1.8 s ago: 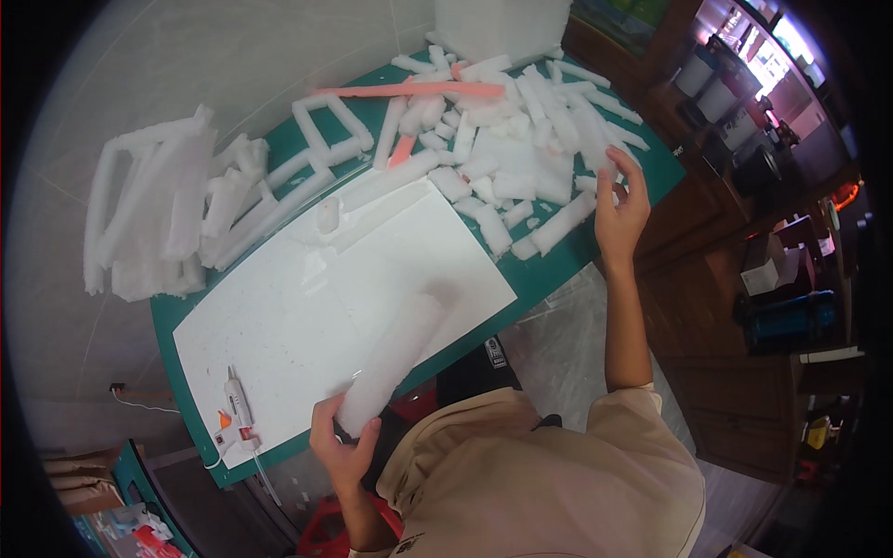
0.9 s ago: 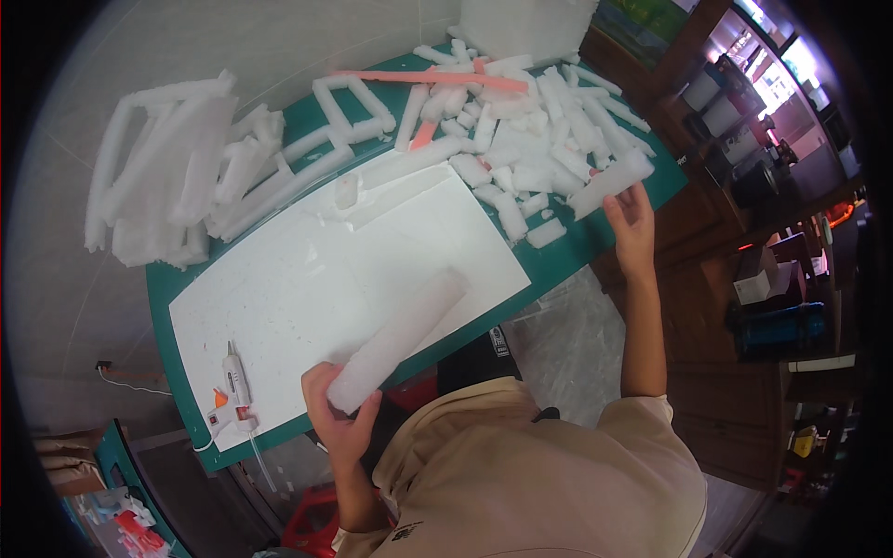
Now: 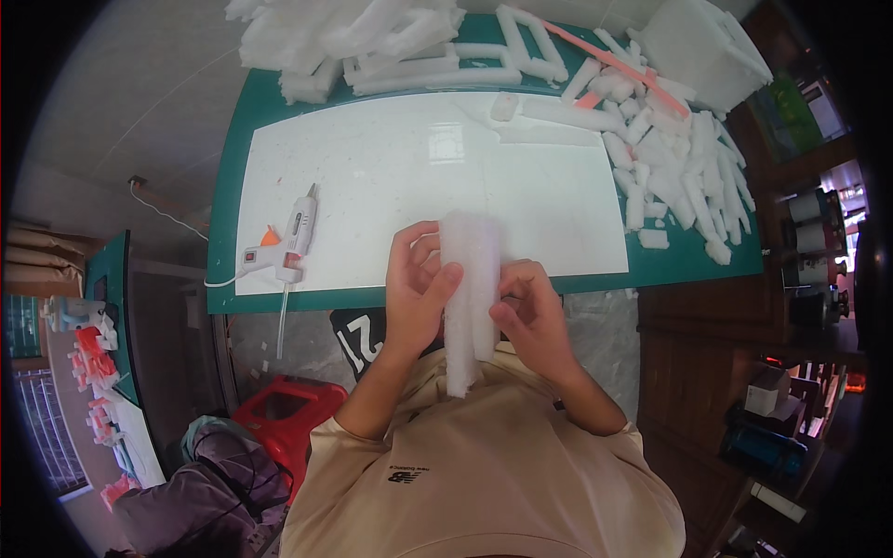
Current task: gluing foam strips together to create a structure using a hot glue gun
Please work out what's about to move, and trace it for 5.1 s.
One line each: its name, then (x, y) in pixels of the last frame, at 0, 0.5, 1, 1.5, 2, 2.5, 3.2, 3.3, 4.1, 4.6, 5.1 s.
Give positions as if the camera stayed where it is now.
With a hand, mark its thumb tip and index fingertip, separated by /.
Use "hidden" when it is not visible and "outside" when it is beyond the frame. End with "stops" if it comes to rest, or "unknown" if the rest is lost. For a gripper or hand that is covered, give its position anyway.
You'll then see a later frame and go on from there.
long thick white foam strip: (459, 304) (477, 302) (595, 264) (692, 179) stops
medium white foam strip: (484, 287) (506, 282) (625, 252) hidden hidden hidden hidden hidden hidden hidden hidden
short white foam strip: hidden hidden hidden (729, 181) (752, 193) (730, 185) (752, 206) (750, 206) (768, 230) (569, 259) (547, 262)
flat white foam strip: hidden hidden hidden hidden hidden hidden (730, 196) (730, 196) (751, 185) (525, 225) (522, 256)
left hand: (460, 267)/(437, 221) (445, 283)/(425, 239) (477, 297)/(461, 252) (479, 301)/(474, 266) (479, 305)/(479, 270) (481, 302)/(479, 268) (479, 305)/(479, 268) (478, 305)/(479, 269) (488, 308)/(490, 267) (524, 245)/(494, 165) (517, 260)/(501, 188)
right hand: (484, 311)/(501, 285) (505, 320)/(518, 271) (602, 278)/(626, 238) (702, 192)/(726, 178) (724, 200)/(733, 186) (719, 192)/(740, 183) (752, 216)/(756, 206) (749, 216)/(751, 206) (762, 249)/(760, 228) (578, 275)/(554, 254) (548, 283)/(536, 259)

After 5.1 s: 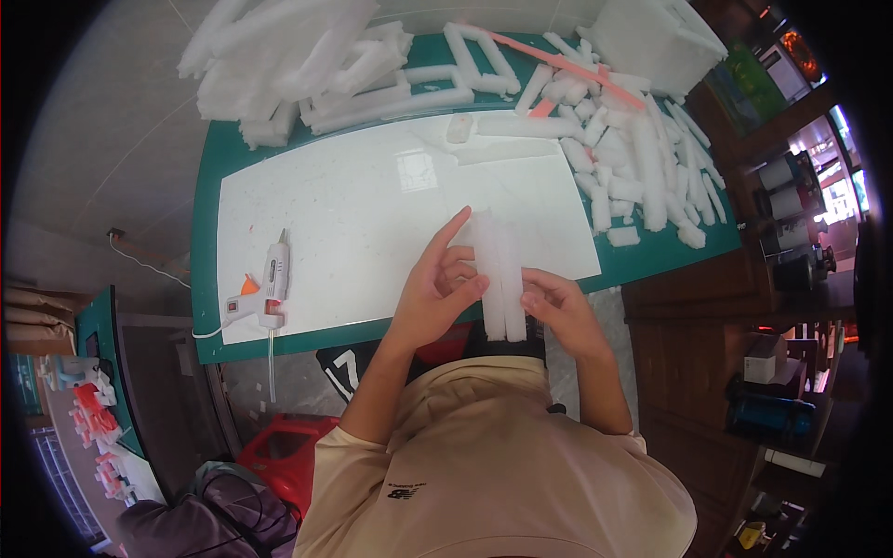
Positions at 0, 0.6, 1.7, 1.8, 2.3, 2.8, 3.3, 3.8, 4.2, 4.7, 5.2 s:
long thick white foam strip: (650, 173) (650, 173) (650, 173) (650, 173) (650, 173) (650, 173) (650, 173) (650, 173) (636, 145) (628, 140) (638, 165)
short white foam strip: (512, 282) (513, 287) (641, 234) (638, 238) (627, 237) (644, 234) (664, 234) stops
flat white foam strip: (490, 276) (494, 281) (428, 266) (439, 263) (428, 254) (427, 258) (429, 257) (426, 258) (430, 258) (440, 263) (449, 262)
left hand: (485, 282)/(461, 213) (492, 299)/(478, 226) (411, 280)/(430, 243) (420, 272)/(443, 240) (415, 272)/(421, 244) (416, 276)/(421, 252) (423, 282)/(427, 250) (421, 280)/(423, 251) (425, 280)/(428, 252) (427, 283)/(438, 257) (434, 283)/(444, 256)
right hand: (520, 298)/(505, 276) (524, 302)/(510, 276) (656, 261)/(668, 239) (655, 263)/(666, 239) (646, 258)/(655, 239) (663, 248)/(667, 236) (615, 216)/(613, 196) (615, 205)/(626, 180) (640, 178)/(657, 156) (636, 166)/(644, 143) (564, 104)/(549, 88)

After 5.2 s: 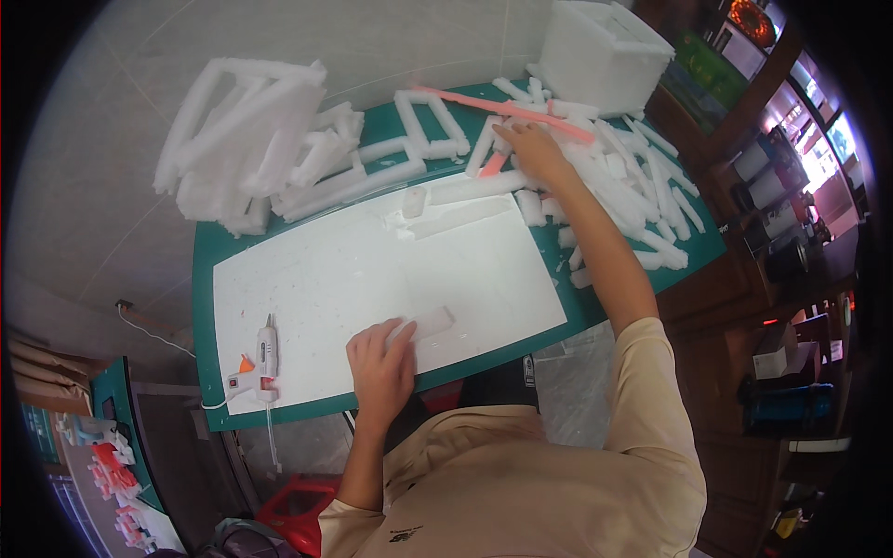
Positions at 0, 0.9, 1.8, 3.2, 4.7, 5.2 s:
long thick white foam strip: (608, 190) (608, 190) (601, 200) (552, 255) stops
small white foam block: hidden (547, 115) (504, 229) stops
right hand: (518, 150)/(502, 136) (538, 131)/(553, 114) (553, 177)/(548, 164) (557, 262)/(560, 247) (587, 221)/(593, 180) (626, 179)/(633, 157)

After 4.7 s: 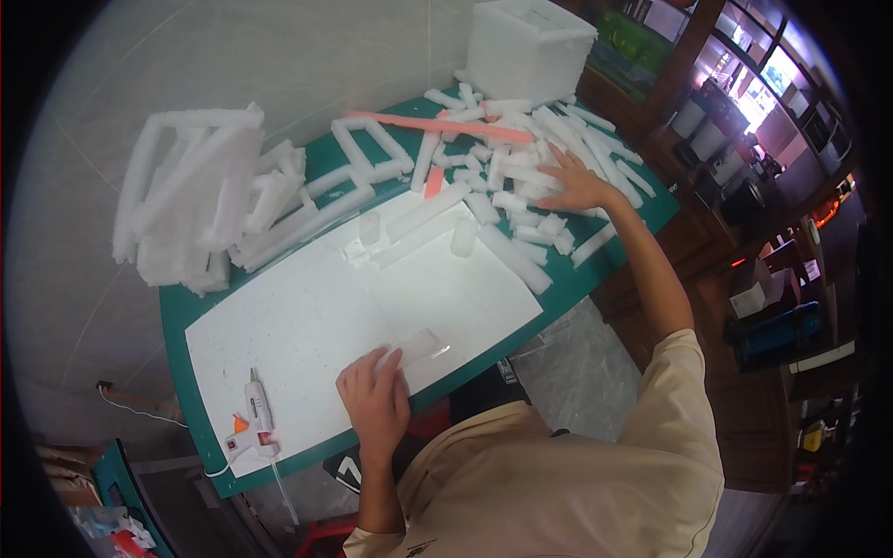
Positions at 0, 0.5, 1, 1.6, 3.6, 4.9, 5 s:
right hand: (541, 213)/(540, 172) (572, 165)/(574, 143) (568, 172)/(570, 143) (597, 136)/(598, 121) (629, 186)/(623, 164) (640, 184)/(635, 165) (641, 185)/(636, 164)

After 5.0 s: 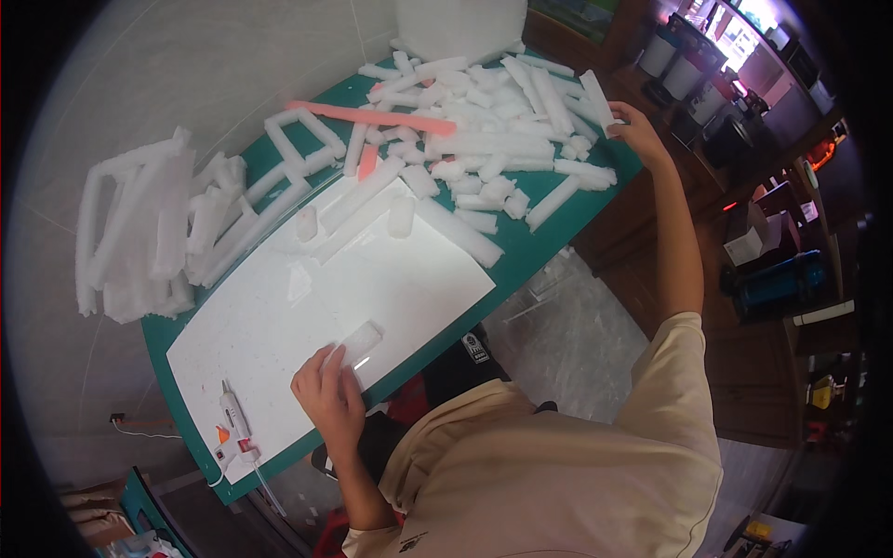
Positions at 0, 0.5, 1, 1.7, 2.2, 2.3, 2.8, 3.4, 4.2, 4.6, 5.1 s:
flat white foam strip: (352, 347) (349, 348) (341, 346) (333, 331) (295, 329) (288, 339) stops
thin white foam strip: (599, 103) (584, 124) (586, 114) (386, 308) (381, 324) (395, 316) (322, 370) (306, 378) stops
white hot glue gun: (234, 424) (234, 424) (234, 424) (234, 424) (234, 424) (234, 424) (246, 422) (310, 429) (329, 428) stops
left hand: (345, 372)/(339, 351) (343, 371)/(338, 351) (331, 375)/(325, 352) (319, 371)/(306, 347) (276, 352)/(268, 322) (253, 381)/(243, 359) (240, 460)/(223, 428) (302, 474)/(286, 439) (322, 472)/(307, 438) (328, 471)/(309, 438) (330, 472)/(311, 437)
right hand: (608, 129)/(601, 108) (592, 136)/(589, 123) (602, 127)/(598, 111) (412, 304)/(398, 291) (416, 311)/(403, 302) (421, 313)/(408, 305) (346, 357)/(331, 345) (328, 374)/(319, 362) stops

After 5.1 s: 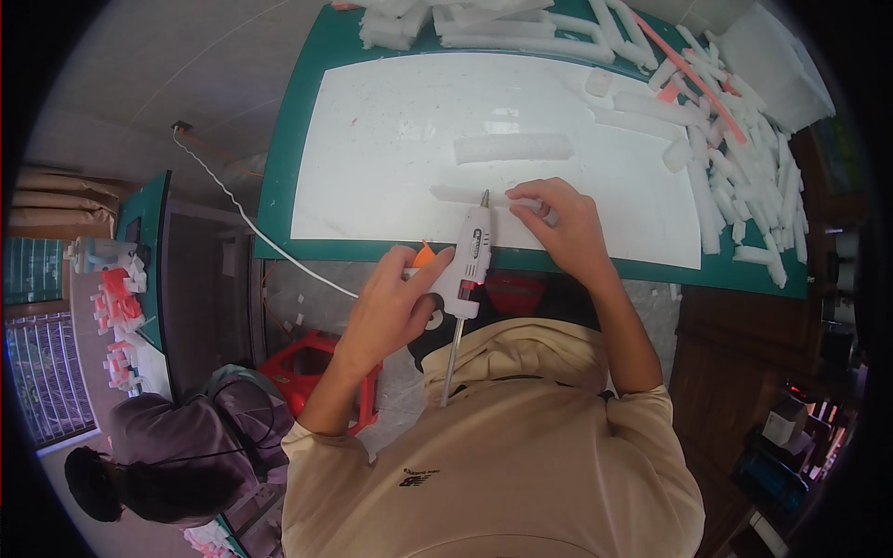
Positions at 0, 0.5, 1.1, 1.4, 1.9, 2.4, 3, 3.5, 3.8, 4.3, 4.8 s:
thin white foam strip: (487, 197) (486, 196) (486, 196) (485, 196) (487, 197) (488, 196) (487, 193) (476, 180) (496, 168) (523, 178) (531, 176)
white hot glue gun: (465, 259) (467, 260) (467, 261) (467, 261) (469, 261) (467, 261) (468, 260) (469, 261) (467, 261) (443, 248) (379, 183)
left hand: (424, 301)/(449, 253) (425, 300)/(450, 253) (426, 301)/(450, 254) (425, 301)/(449, 254) (422, 301)/(450, 255) (420, 300)/(449, 253) (420, 299)/(448, 252) (418, 297)/(448, 251) (418, 297)/(448, 251) (399, 287)/(419, 242) (342, 218)/(358, 178)
right hand: (519, 213)/(515, 196) (521, 212)/(519, 189) (525, 211)/(523, 183) (526, 210)/(523, 186) (525, 211)/(522, 190) (523, 212)/(520, 192) (510, 201)/(506, 179) (478, 184)/(481, 175) (509, 164)/(512, 157) (545, 182)/(546, 178) (551, 179)/(546, 178)

